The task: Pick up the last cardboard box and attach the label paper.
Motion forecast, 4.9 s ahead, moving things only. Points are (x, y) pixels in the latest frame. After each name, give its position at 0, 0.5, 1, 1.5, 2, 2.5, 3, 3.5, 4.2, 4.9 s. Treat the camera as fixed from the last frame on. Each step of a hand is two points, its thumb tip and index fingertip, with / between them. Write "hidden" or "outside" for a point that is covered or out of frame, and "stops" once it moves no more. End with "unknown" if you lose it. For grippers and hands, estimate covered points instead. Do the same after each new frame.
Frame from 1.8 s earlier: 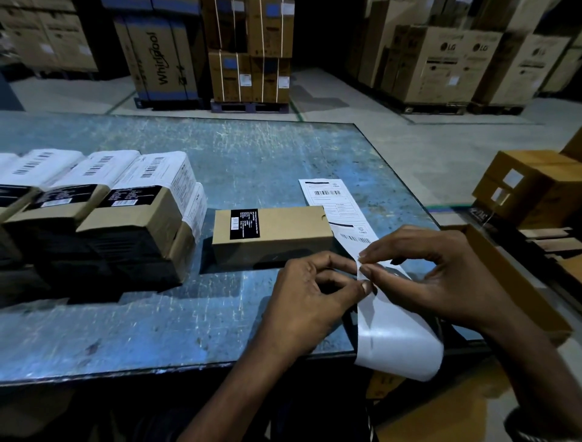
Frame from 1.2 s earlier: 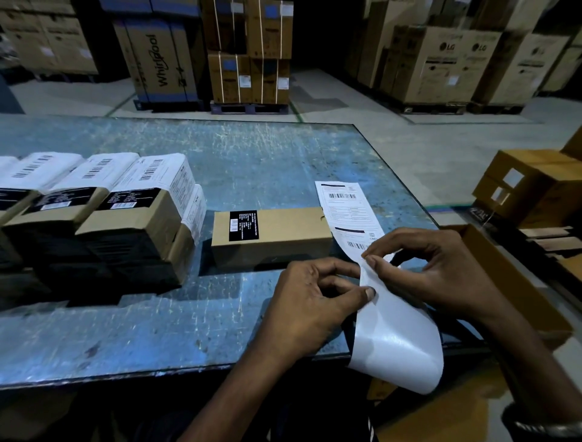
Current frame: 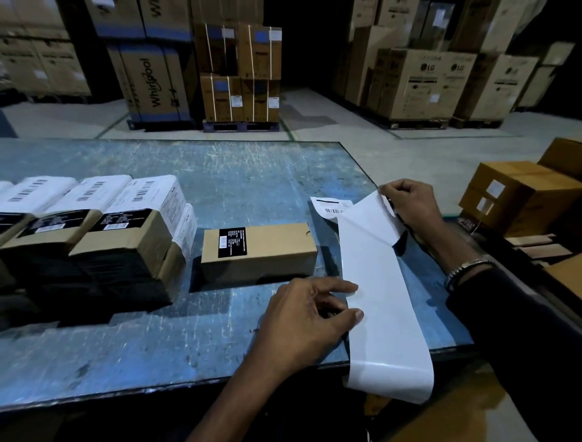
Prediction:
white barcode shipping label: (375, 219) (378, 183) (354, 160) (304, 184) (280, 222) (262, 229) (274, 247) (285, 211) (285, 220) (282, 246)
long white label backing strip: (378, 296) (371, 289) (370, 282) (368, 292) stops
left hand: (361, 309)/(356, 288) (358, 307)/(353, 288) (366, 305)/(356, 282) (343, 282)/(338, 275) (232, 170)/(266, 212) (256, 232)/(254, 207) (265, 245)/(255, 204) (266, 294)/(266, 283) (268, 263)/(272, 285) (255, 268)/(268, 298)
right hand: (381, 190)/(382, 197) (407, 180)/(405, 183) (384, 143)/(374, 144) (335, 155)/(319, 165) (318, 206)/(316, 214) (347, 162)/(314, 178) (292, 202)/(298, 202) (313, 169)/(318, 173) (326, 176)/(330, 184) (297, 211)/(298, 213)

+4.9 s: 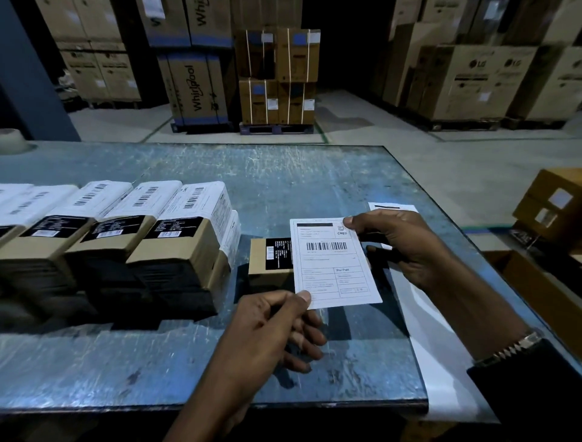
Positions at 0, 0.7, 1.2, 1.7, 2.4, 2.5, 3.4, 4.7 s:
left hand: (307, 286)/(320, 321) (309, 291)/(320, 324) (305, 290)/(316, 327) (308, 293)/(318, 331) (308, 297)/(318, 331) (308, 298)/(317, 331) (310, 299)/(313, 349) (285, 295)/(302, 254)
right hand: (348, 223)/(347, 225) (351, 224)/(350, 228) (350, 228)/(349, 228) (348, 231)/(348, 232) (348, 234)/(350, 239) (347, 234)/(350, 239) (330, 230)/(336, 234) (341, 241)/(336, 224)

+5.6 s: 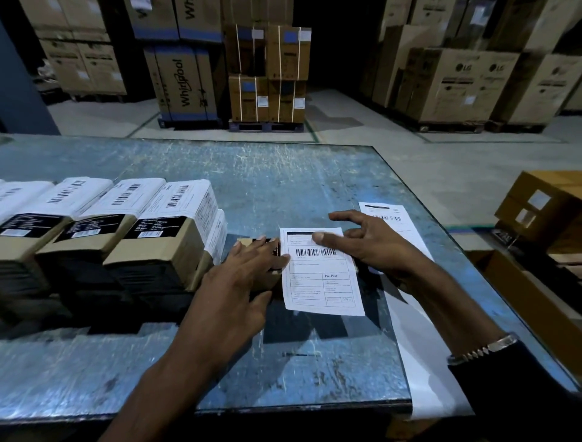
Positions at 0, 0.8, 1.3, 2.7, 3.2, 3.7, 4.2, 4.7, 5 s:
small cardboard box with black sticker: (277, 264) (276, 263) (276, 266) (303, 203) (291, 206) (281, 195) (284, 188) (281, 182) (284, 179)
white barcode shipping label: (319, 271) (321, 270) (321, 272) (334, 215) (320, 214) (314, 210) (310, 215) (309, 208) (306, 207)
left hand: (269, 296)/(287, 254) (269, 291)/(288, 249) (269, 294)/(270, 273) (285, 228)/(283, 151) (295, 175)/(240, 150) (298, 169)/(242, 147) (297, 169)/(239, 148) (278, 154)/(237, 138) (306, 161)/(242, 136)
right hand: (311, 240)/(325, 216) (292, 241)/(348, 180) (277, 263)/(333, 171) (337, 201)/(329, 187) (323, 197)/(323, 177) (308, 167)/(316, 169) (302, 171)/(323, 177) (357, 142)/(320, 173) (315, 168)/(319, 171)

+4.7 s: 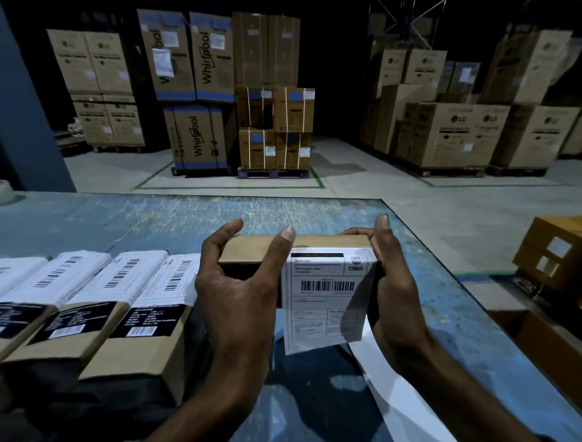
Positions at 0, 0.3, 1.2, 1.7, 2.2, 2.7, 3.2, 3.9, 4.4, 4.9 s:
small cardboard box with black sticker: (295, 266) (298, 263) (303, 259) (303, 259) (304, 261) (329, 249) (326, 282) (326, 320) (321, 323) (321, 329)
white barcode shipping label: (327, 297) (324, 296) (332, 289) (332, 290) (333, 291) (363, 273) (364, 272) (337, 273) (330, 275) (336, 303)
left hand: (291, 236)/(246, 216) (324, 247)/(251, 215) (289, 234)/(250, 214) (297, 235)/(253, 212) (291, 235)/(254, 213) (294, 245)/(253, 199) (302, 316)/(320, 255) (307, 339)/(304, 305) (336, 339)/(307, 292) (334, 338)/(317, 300)
right hand: (379, 222)/(338, 252) (333, 251)/(336, 249) (369, 237)/(346, 239) (357, 246)/(346, 244) (367, 236)/(341, 248) (378, 227)/(357, 241) (368, 240)/(346, 257) (368, 342)/(345, 307) (356, 342)/(331, 301) (354, 342)/(327, 293)

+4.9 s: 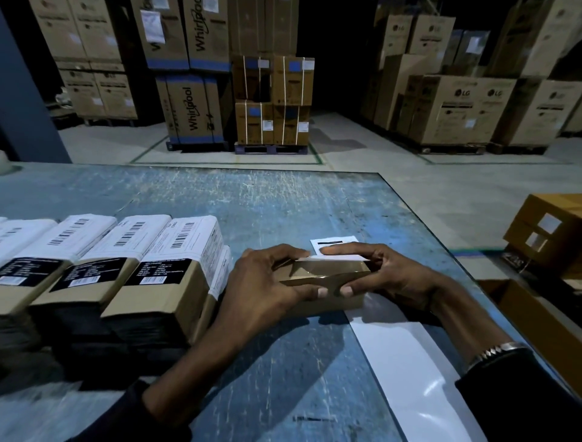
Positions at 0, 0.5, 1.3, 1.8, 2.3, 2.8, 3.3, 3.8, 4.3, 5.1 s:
small cardboard box with black sticker: (316, 285) (313, 287) (317, 283) (316, 286) (314, 285) (315, 285) (316, 288) (316, 286) (315, 284) (296, 279)
white barcode shipping label: (330, 262) (333, 268) (341, 269) (338, 265) (337, 264) (339, 265) (339, 266) (337, 263) (338, 264) (305, 264)
left hand: (327, 292)/(312, 260) (322, 287)/(314, 255) (324, 264)/(326, 255) (324, 273)/(324, 255) (303, 280)/(318, 259) (322, 274)/(324, 259) (319, 281)/(320, 261) (306, 278)/(313, 259) (310, 281)/(312, 257) (314, 281)/(294, 263)
right hand: (345, 296)/(322, 254) (347, 299)/(326, 263) (337, 258)/(325, 255) (329, 293)/(322, 262) (344, 292)/(323, 257) (340, 297)/(322, 262) (337, 293)/(319, 255) (340, 283)/(322, 236) (358, 286)/(328, 232) (319, 252)/(303, 237)

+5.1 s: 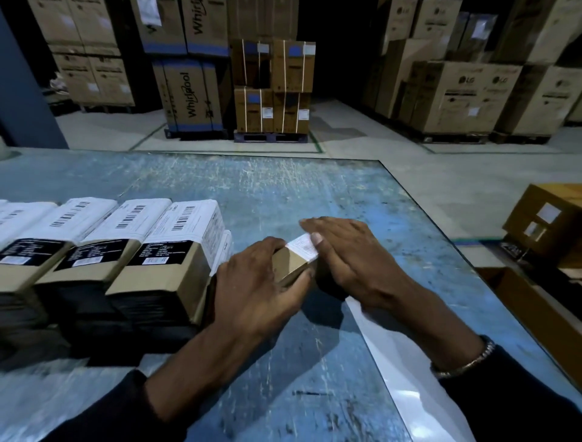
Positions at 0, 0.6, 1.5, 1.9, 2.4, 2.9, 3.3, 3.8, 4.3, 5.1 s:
small cardboard box with black sticker: (296, 262) (299, 260) (310, 244) (319, 234) (303, 265) (313, 254) (315, 243) (303, 249) (305, 250) (283, 300)
white barcode shipping label: (304, 247) (311, 244) (328, 232) (335, 220) (298, 248) (329, 242) (331, 235) (321, 243) (322, 247) (280, 269)
left hand: (313, 263)/(293, 247) (312, 262)/(293, 240) (297, 271)/(294, 224) (320, 261)/(282, 212) (316, 282)/(291, 248) (325, 279)/(292, 238) (324, 257)/(280, 215) (308, 269)/(280, 226) (315, 268)/(292, 232) (338, 349)/(305, 270)
right hand: (318, 236)/(302, 221) (332, 226)/(316, 219) (334, 207)/(321, 227) (360, 229)/(338, 201) (303, 251)/(288, 227) (338, 205)/(343, 236) (352, 205)/(334, 217) (298, 238)/(323, 197) (327, 214)/(321, 223) (287, 249)/(284, 241)

